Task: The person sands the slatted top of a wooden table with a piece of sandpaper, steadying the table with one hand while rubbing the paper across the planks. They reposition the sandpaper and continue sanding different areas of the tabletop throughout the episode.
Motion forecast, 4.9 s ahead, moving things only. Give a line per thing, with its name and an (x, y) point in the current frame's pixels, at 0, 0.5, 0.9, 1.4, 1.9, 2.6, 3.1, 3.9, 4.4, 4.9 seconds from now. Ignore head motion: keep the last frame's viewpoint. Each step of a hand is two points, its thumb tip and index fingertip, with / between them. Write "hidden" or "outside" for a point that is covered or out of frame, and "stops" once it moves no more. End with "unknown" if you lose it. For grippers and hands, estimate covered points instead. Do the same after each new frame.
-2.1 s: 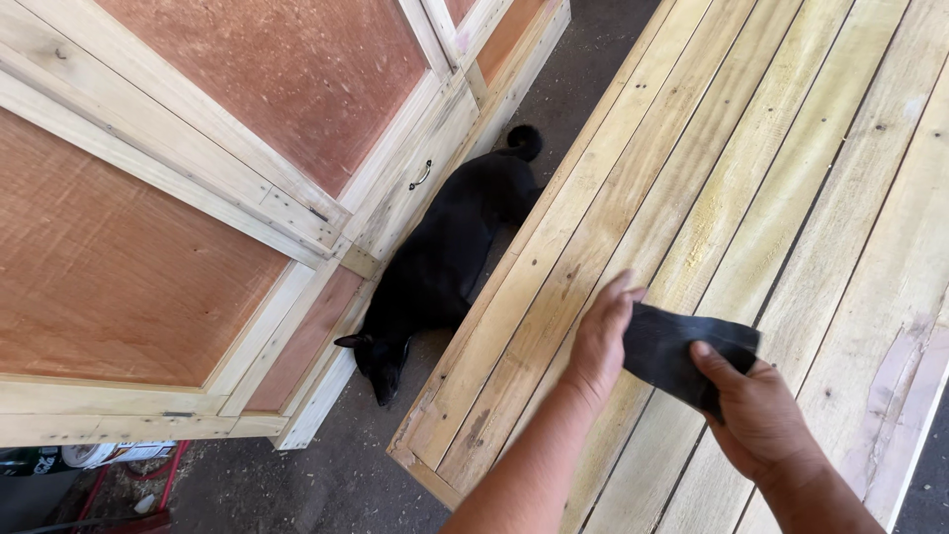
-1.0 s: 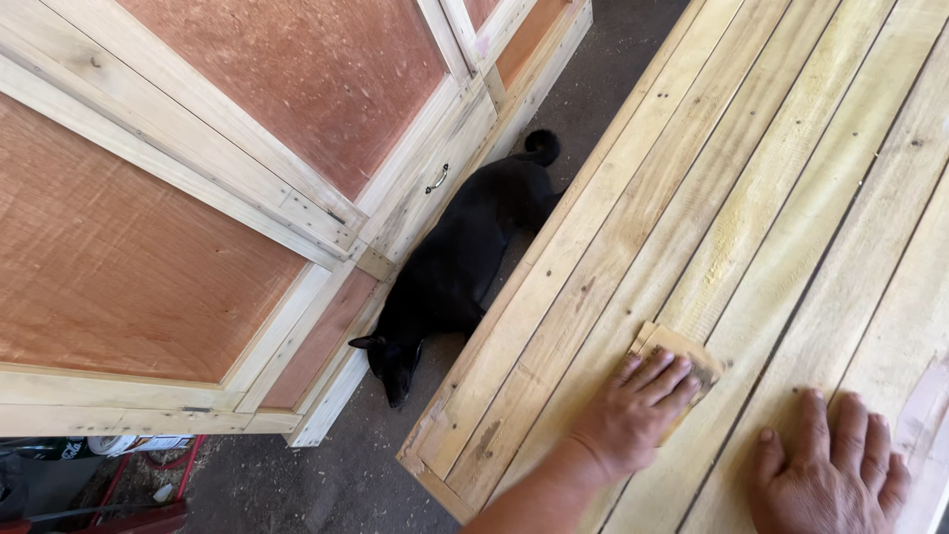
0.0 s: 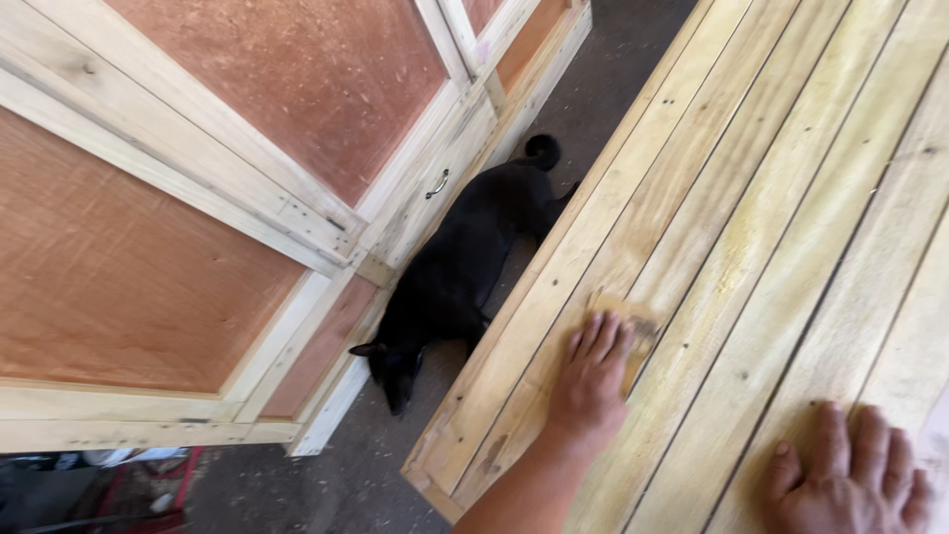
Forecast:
folded sandpaper, tan with a black side: (623, 332) (651, 398) (653, 435) (638, 449) (627, 480) (637, 436) (634, 407) (650, 357) (668, 348) (663, 333)
left hand: (603, 371)/(623, 325) (642, 433)/(660, 388) (648, 473)/(670, 428) (635, 484)/(662, 434) (619, 511)/(652, 464) (615, 465)/(650, 423) (638, 456)/(655, 437) (662, 401)/(674, 388) (674, 394)/(691, 379) (671, 379)/(685, 368)
right hand: (786, 431)/(840, 388) (783, 440)/(840, 394) (783, 436)/(843, 393) (793, 445)/(845, 401) (747, 474)/(817, 444) (749, 496)/(817, 461) (750, 490)/(815, 456) (751, 492)/(817, 459) stops

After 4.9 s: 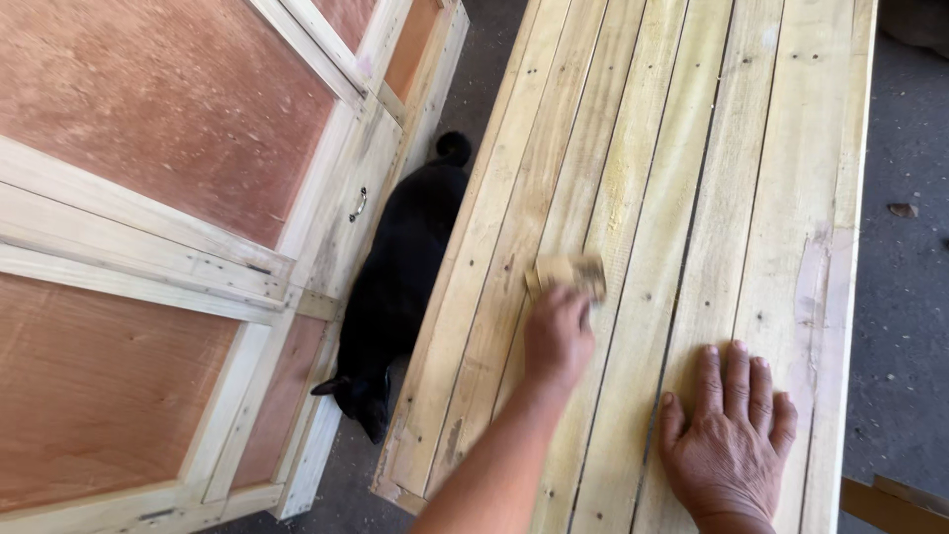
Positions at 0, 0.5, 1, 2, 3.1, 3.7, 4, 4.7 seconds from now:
folded sandpaper, tan with a black side: (566, 279) (561, 288) (559, 358) (602, 464) (621, 389) (628, 380) (659, 267) (612, 414)
left hand: (584, 318)/(593, 304) (584, 328)/(595, 311) (582, 396)/(592, 374) (643, 492)/(649, 475) (663, 412)/(668, 392) (669, 392)/(677, 374) (696, 279)/(705, 263) (655, 472)/(659, 441)
right hand: (672, 397)/(717, 349) (670, 396)/(716, 348) (675, 396)/(714, 349) (722, 444)/(740, 392) (730, 432)/(737, 387) (735, 437)/(739, 388) (741, 436)/(742, 386) (742, 445)/(738, 396)

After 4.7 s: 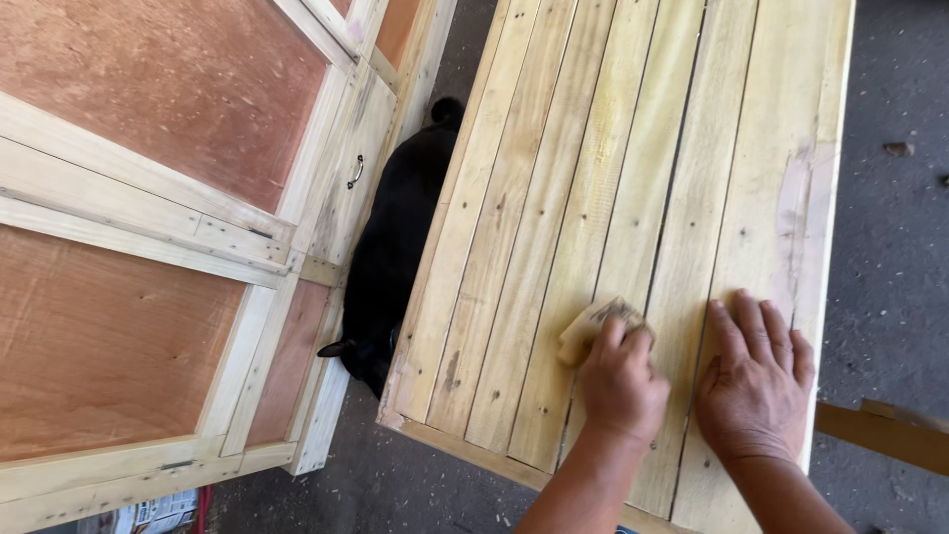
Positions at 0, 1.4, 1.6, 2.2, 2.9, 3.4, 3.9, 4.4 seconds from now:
folded sandpaper, tan with a black side: (599, 329) (633, 202) (627, 246) (653, 376) (667, 318) (679, 267) (675, 273) (593, 269)
left hand: (640, 379)/(644, 349) (671, 221)/(675, 201) (661, 268)/(671, 246) (697, 407)/(704, 379) (698, 349)/(707, 321) (709, 300)/(721, 266) (682, 318)/(702, 296) (601, 311)/(620, 293)
right hand: (720, 343)/(718, 301) (722, 344)/(723, 298) (723, 343)/(722, 297) (740, 342)/(732, 318) (762, 300)/(751, 277) (757, 292)/(751, 268) (758, 295)/(749, 275) (749, 297)/(742, 287)

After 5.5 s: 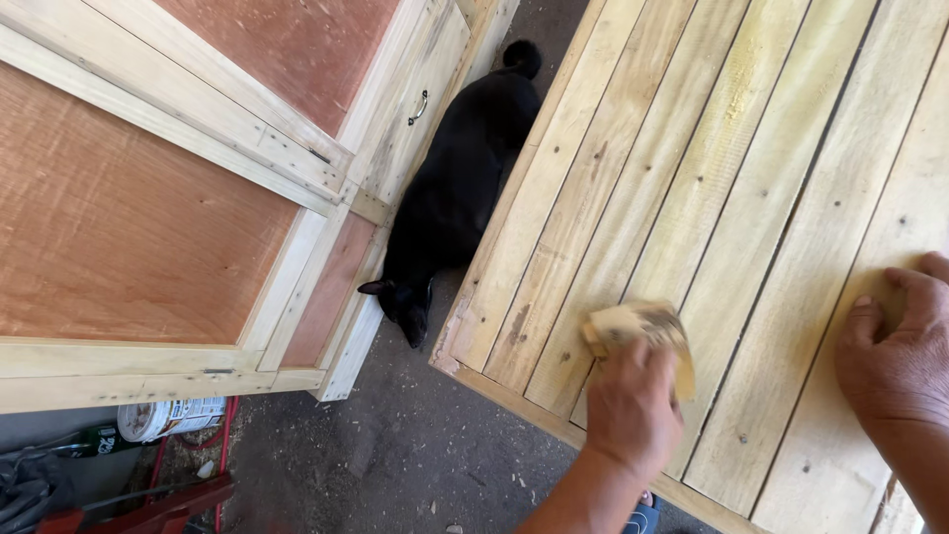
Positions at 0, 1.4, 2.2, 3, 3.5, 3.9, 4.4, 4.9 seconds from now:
folded sandpaper, tan with a black side: (638, 337) (700, 169) (715, 148) (696, 257) (767, 198) (796, 121) (624, 291) (566, 345)
left hand: (670, 390)/(664, 368) (736, 209)/(741, 187) (748, 161)/(757, 141) (717, 286)/(731, 260) (795, 244)/(810, 206) (818, 171)/(835, 149) (646, 320)/(657, 303) (589, 369)/(603, 351)
right hand: (871, 301)/(898, 278) (853, 217)/(880, 193) (856, 223)/(891, 188) (862, 219)/(892, 190) (859, 220)/(892, 189) (871, 218)/(890, 191) (867, 214)/(888, 189) (865, 211)/(881, 202)

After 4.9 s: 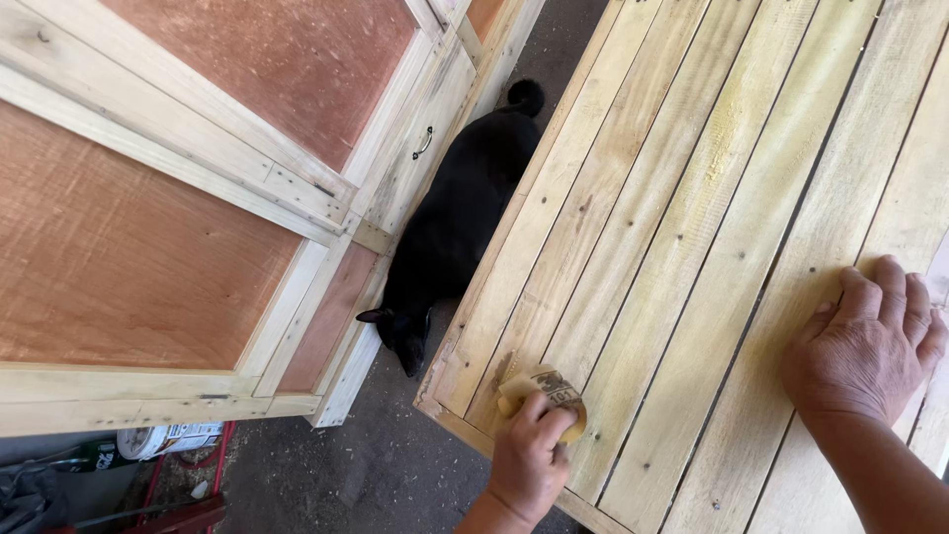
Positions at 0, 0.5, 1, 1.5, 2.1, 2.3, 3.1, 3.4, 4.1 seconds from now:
folded sandpaper, tan with a black side: (543, 399) (528, 434) (529, 424) (584, 319) (596, 283) (617, 234) (659, 148) (667, 137) (650, 148)
left hand: (566, 425)/(578, 408) (548, 461)/(561, 440) (556, 453)/(561, 434) (594, 357)/(603, 334) (611, 303)/(625, 285) (636, 262)/(646, 244) (675, 177)/(686, 167) (683, 162)/(697, 146) (658, 191)/(671, 176)
right hand: (831, 285)/(849, 276) (814, 305)/(831, 276) (765, 326)/(789, 300) (737, 310)/(779, 277) (730, 246)/(787, 204) (738, 229)/(794, 188) (756, 216)/(807, 179) stops

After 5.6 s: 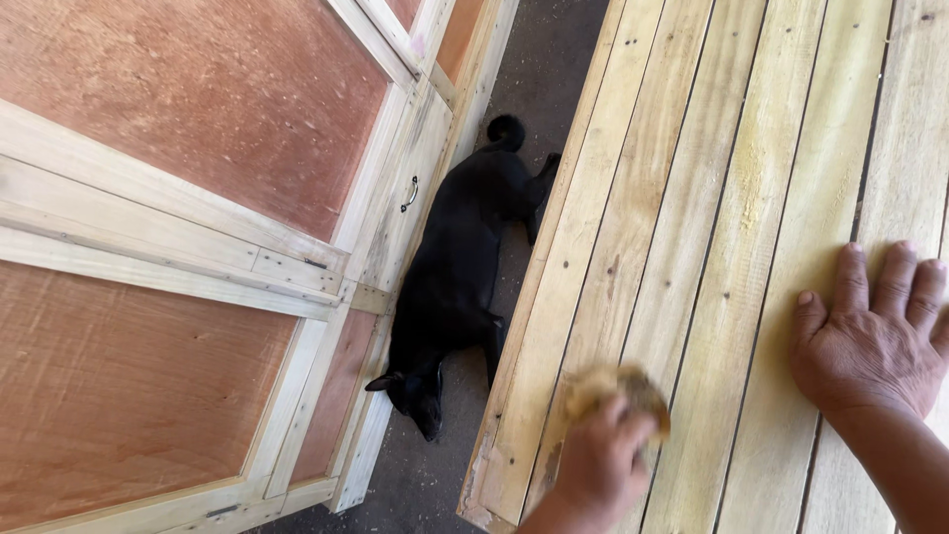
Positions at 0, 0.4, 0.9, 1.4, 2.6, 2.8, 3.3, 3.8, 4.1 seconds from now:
folded sandpaper, tan with a black side: (618, 396) (600, 430) (603, 403) (616, 377) (578, 505) (570, 489) (548, 483) (554, 464) (556, 465)
left hand: (637, 440)/(646, 426) (627, 471)/(637, 449) (623, 454)/(630, 434) (642, 436)/(652, 418) outside (579, 528)/(591, 526) (574, 517)/(579, 508) (576, 498)/(587, 487) (578, 498)/(590, 480)
right hand: (807, 283)/(861, 231) (765, 363)/(814, 306) (718, 421)/(759, 369) (716, 421)/(757, 370) (681, 499)/(720, 449) stops

